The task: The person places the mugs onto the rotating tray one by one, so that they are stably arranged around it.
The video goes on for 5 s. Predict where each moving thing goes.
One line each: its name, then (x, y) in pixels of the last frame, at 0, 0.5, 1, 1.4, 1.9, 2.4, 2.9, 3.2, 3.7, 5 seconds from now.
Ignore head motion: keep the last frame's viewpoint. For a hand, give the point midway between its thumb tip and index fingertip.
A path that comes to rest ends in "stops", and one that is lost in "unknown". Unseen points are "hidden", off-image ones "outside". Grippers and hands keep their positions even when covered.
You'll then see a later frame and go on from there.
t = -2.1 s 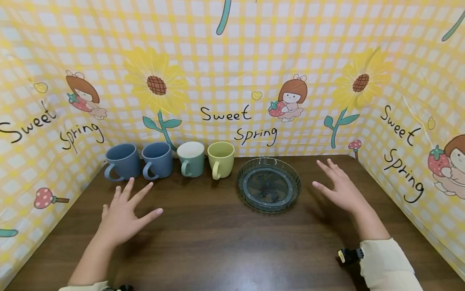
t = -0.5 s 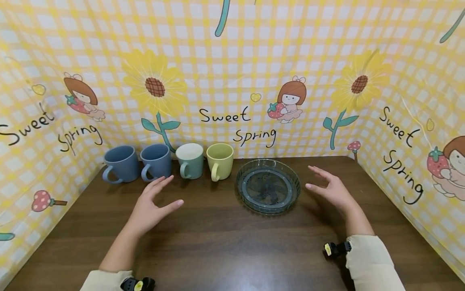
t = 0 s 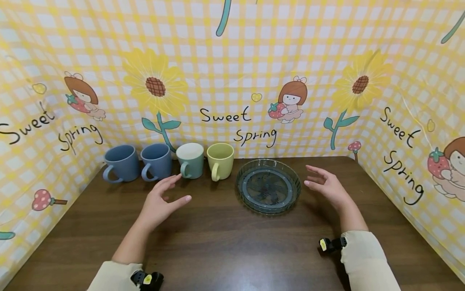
left hand: (179, 185) (189, 181) (196, 177) (201, 176) (206, 173) (211, 171) (208, 171) (204, 171) (202, 171) (202, 164)
right hand: (297, 173) (294, 175) (292, 174) (289, 175) stops

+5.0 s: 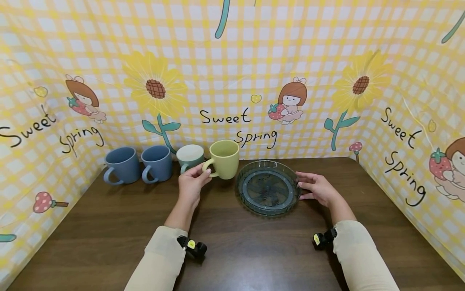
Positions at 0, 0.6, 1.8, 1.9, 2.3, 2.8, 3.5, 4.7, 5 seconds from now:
yellow-green mug: (225, 159) (231, 156) (250, 157) (252, 156) (259, 158) (263, 160) stops
left hand: (202, 165) (208, 161) (223, 158) (225, 157) (233, 158) (238, 158) (238, 159) (234, 163) (232, 164)

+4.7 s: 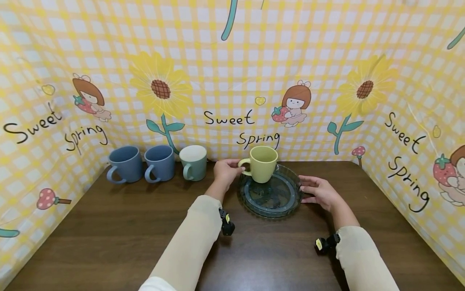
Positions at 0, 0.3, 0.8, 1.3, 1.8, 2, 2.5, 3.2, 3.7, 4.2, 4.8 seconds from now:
left hand: (236, 164) (235, 165) (233, 166) (228, 168) (229, 170) (227, 170) (221, 170) (208, 170) (195, 171) (182, 172) (175, 173)

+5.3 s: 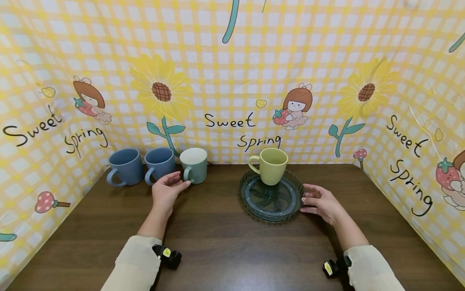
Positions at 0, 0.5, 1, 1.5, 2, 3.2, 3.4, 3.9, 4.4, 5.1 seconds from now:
teal mug with white interior: (194, 166) (194, 165) (193, 166) (192, 166) (193, 168) (200, 168) (202, 168) (206, 167) (212, 166) (219, 164)
left hand: (179, 177) (183, 176) (177, 175) (174, 173) (172, 174) (177, 173) (178, 172) (183, 171) (188, 170) (194, 168)

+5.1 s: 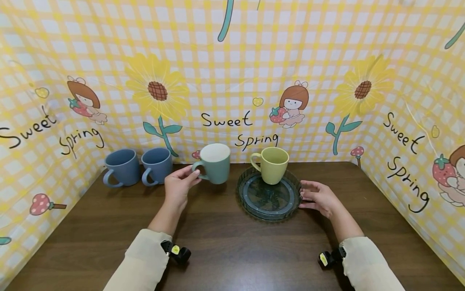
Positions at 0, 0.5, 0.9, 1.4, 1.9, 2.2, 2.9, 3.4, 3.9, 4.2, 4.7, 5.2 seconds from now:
teal mug with white interior: (216, 163) (222, 162) (228, 162) (237, 163) (242, 165) (247, 167) (250, 172) stops
left hand: (191, 167) (198, 166) (203, 165) (212, 166) (219, 168) (224, 170) (231, 179) (230, 179) (227, 180) (223, 180) (212, 180) (203, 180)

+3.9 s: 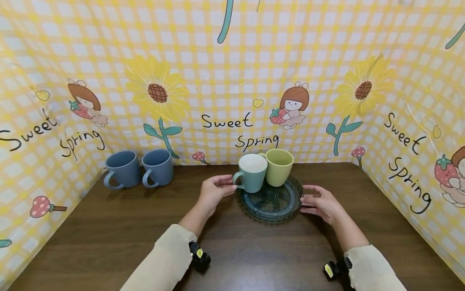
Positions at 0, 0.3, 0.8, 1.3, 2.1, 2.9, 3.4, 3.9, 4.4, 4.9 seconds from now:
left hand: (227, 181) (223, 182) (212, 181) (204, 182) (186, 182) (166, 180) (151, 179) (140, 178) (136, 178) (137, 180)

